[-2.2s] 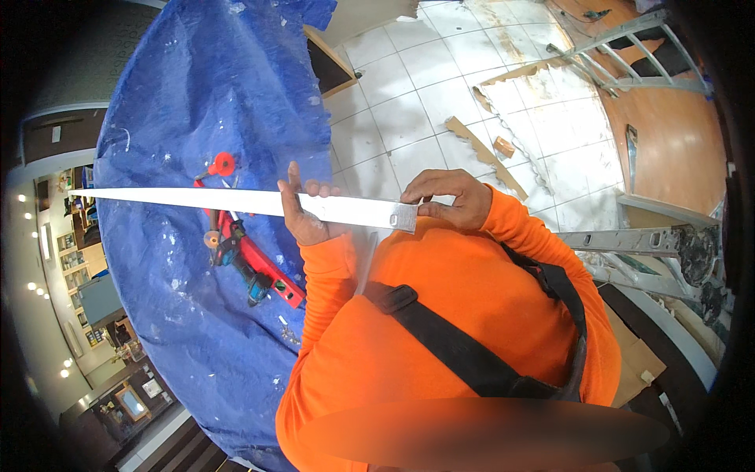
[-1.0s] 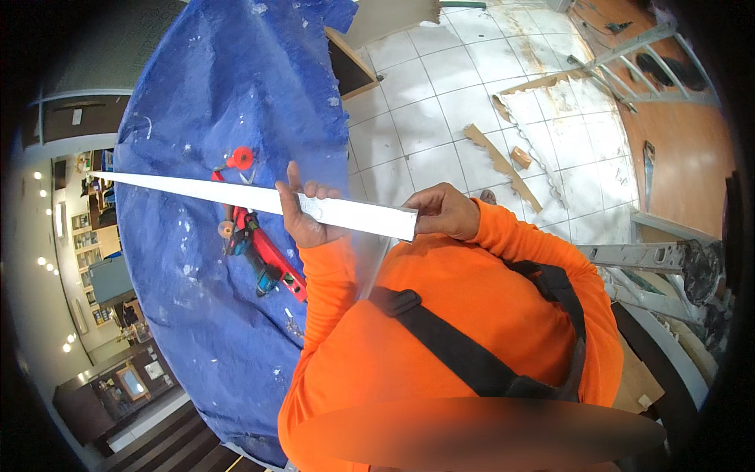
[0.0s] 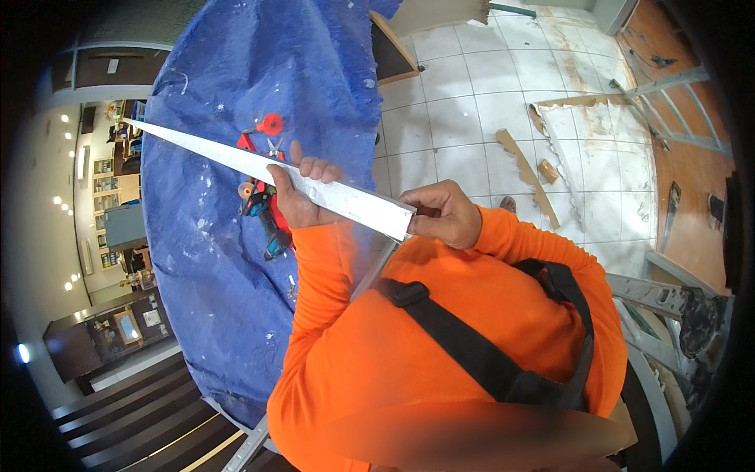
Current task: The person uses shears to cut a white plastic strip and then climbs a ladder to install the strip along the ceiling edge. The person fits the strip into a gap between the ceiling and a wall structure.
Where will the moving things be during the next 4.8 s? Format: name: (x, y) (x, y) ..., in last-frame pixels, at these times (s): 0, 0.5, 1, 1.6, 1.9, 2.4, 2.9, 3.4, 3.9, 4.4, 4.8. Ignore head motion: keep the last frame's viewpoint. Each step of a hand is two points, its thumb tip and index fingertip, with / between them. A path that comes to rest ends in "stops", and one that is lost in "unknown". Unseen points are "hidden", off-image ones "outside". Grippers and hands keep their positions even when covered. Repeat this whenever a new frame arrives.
long silver-white metal channel strip: (281, 176) (273, 173) (265, 175) (246, 159) (219, 173) (199, 255) (202, 249) (221, 209) (237, 154) (236, 148) (260, 135)
red-handled shears: (275, 152) (275, 152) (275, 152) (275, 152) (275, 152) (275, 152) (277, 150) (305, 134) (308, 128) (340, 110) (427, 171)
left hand: (264, 169)/(291, 144) (254, 166)/(284, 136) (251, 170)/(279, 140) (229, 146)/(260, 116) (208, 160)/(233, 133) (187, 264)/(196, 223) (213, 265)/(220, 233) (215, 208)/(233, 181) (246, 146)/(271, 125) (241, 141)/(273, 115) (264, 126)/(288, 102)
right hand: (407, 227)/(387, 215) (405, 229)/(386, 217) (401, 234)/(381, 233) (388, 208)/(361, 213) (342, 228)/(331, 226) (320, 191)/(323, 188) (290, 163)/(300, 150) (319, 141)/(313, 138) (315, 129)/(295, 126) (341, 117)/(335, 117) (442, 187)/(466, 184)

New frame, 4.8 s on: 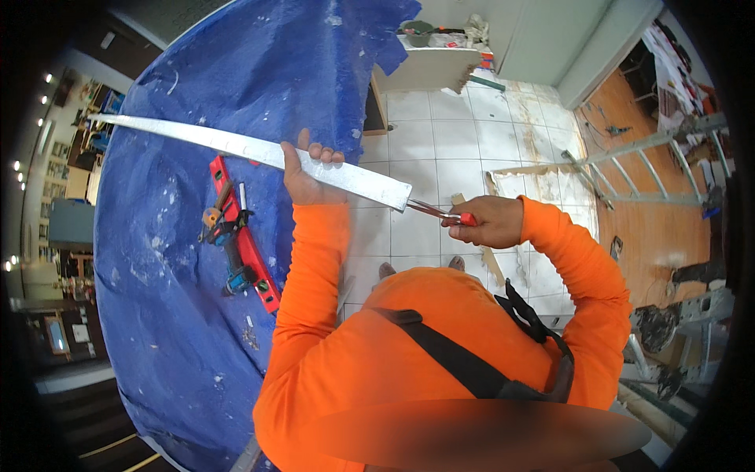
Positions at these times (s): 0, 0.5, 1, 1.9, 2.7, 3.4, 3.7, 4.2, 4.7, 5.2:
long silver-white metal channel strip: (271, 155) (269, 150) (245, 149) (245, 157) (260, 179) (262, 184) (262, 184) (259, 184) (257, 190) (271, 165)
red-handled shears: (449, 217) (443, 206) (411, 204) (402, 205) (457, 221) (443, 231) (441, 230) (445, 227) (430, 200) (460, 203)
left hand: (279, 147)/(308, 130) (276, 143)/(305, 126) (245, 143)/(278, 117) (237, 151)/(275, 123) (262, 181)/(294, 152) (268, 188)/(298, 160) (265, 188)/(296, 160) (257, 189)/(286, 158) (257, 193)/(285, 162) (277, 164)/(311, 143)
right hand: (452, 234)/(467, 234) (440, 220)/(442, 220) (400, 216)/(385, 209) (384, 211)/(367, 193) (429, 239)/(425, 222) (408, 242)/(410, 221) (407, 239)/(408, 220) (403, 238)/(400, 223) (401, 237)/(387, 217) (448, 220)/(435, 196)

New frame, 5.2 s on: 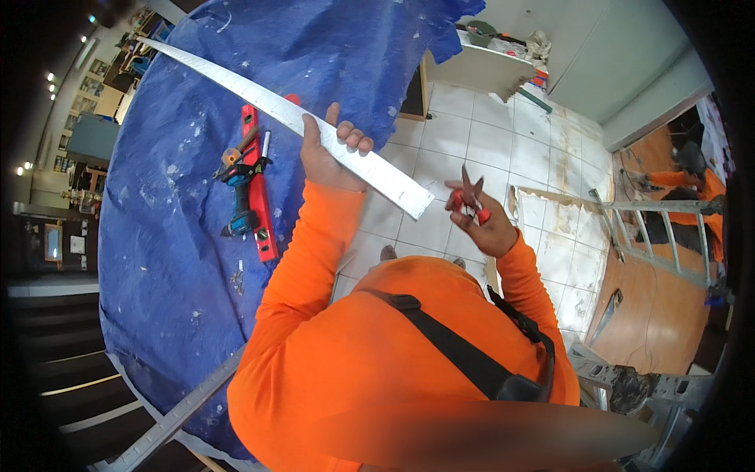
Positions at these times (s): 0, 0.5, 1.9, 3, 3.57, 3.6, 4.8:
long silver-white metal channel strip: (295, 118) (313, 101) (329, 103) (325, 99) (332, 107) (332, 107) (280, 85)
red-handled shears: (470, 201) (463, 221) (481, 203) (473, 199) (466, 194) (463, 194) (281, 142)
left hand: (301, 118)/(339, 106) (344, 101)/(364, 104) (384, 119)/(384, 123) (387, 120)/(382, 127) (400, 138)/(389, 142) (401, 139)/(388, 142) (412, 178)/(405, 171)
right hand: (455, 215)/(449, 189) (448, 229)/(451, 211) (481, 213)/(498, 217) (479, 213)/(497, 217) (488, 207)/(493, 197) (488, 205)/(492, 197) (279, 153)/(287, 135)

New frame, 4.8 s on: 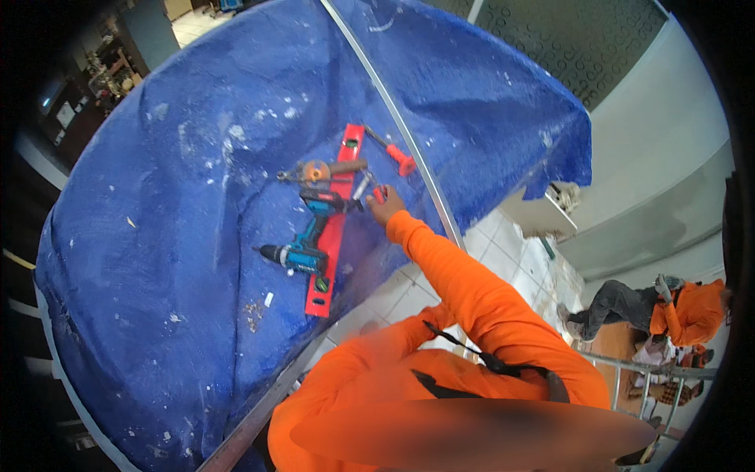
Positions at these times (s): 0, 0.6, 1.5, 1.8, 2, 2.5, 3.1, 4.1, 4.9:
long silver-white metal channel strip: (403, 130) (446, 170) (503, 340) (497, 342) (493, 335) (510, 372) (541, 438) outside outside
left hand: (481, 295)/(469, 282) (501, 277)/(493, 265) (511, 185)/(510, 175) (498, 154)/(503, 148) (497, 134)/(505, 131) (575, 108)/(589, 115) (714, 301)/(715, 302) unknown
right hand: (367, 199)/(382, 184) (467, 249)/(483, 229) (498, 355)/(506, 351) (488, 364)/(495, 367) (479, 362)/(489, 369) (477, 402)/(485, 415) (454, 458)/(458, 466) outside outside

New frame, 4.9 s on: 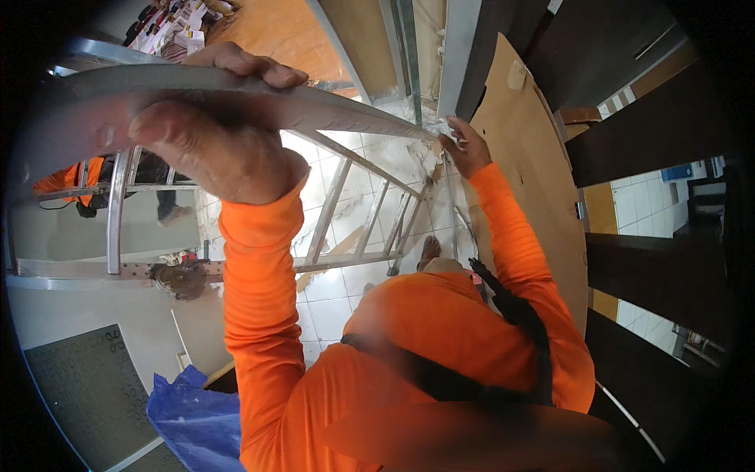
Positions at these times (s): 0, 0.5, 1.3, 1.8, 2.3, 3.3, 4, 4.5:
long silver-white metal channel strip: (224, 94) (300, 25) outside hidden hidden hidden hidden outside
left hand: (121, 165)/(199, 56) (289, 22)/outside outside outside outside outside outside outside
right hand: (440, 140)/(448, 121) (488, 170)/(487, 160) (501, 176)/(496, 173) (483, 136)/(479, 129) (457, 103)/(456, 99) (469, 82)/(459, 80) (485, 96)/(477, 93) (490, 118)/(483, 112)

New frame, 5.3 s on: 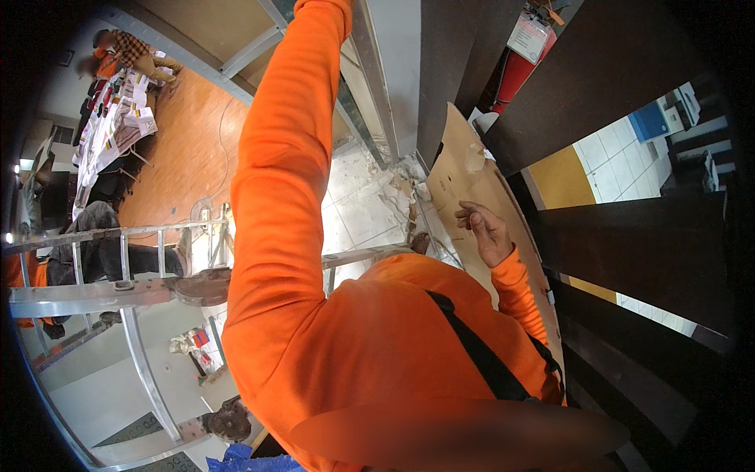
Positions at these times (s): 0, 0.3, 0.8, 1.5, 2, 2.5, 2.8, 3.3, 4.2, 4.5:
long silver-white metal channel strip: (372, 71) (372, 75) (376, 74) (377, 84) (363, 76) (359, 78) (360, 75) (360, 77) stops
right hand: (475, 215)/(462, 208) (478, 219)/(466, 210) (472, 246)/(464, 233) (481, 247)/(474, 235) (461, 201)/(455, 199) (461, 214)/(455, 211) (459, 212)/(454, 210) (454, 208)/(452, 203) (449, 213)/(449, 207) (450, 215)/(448, 208)

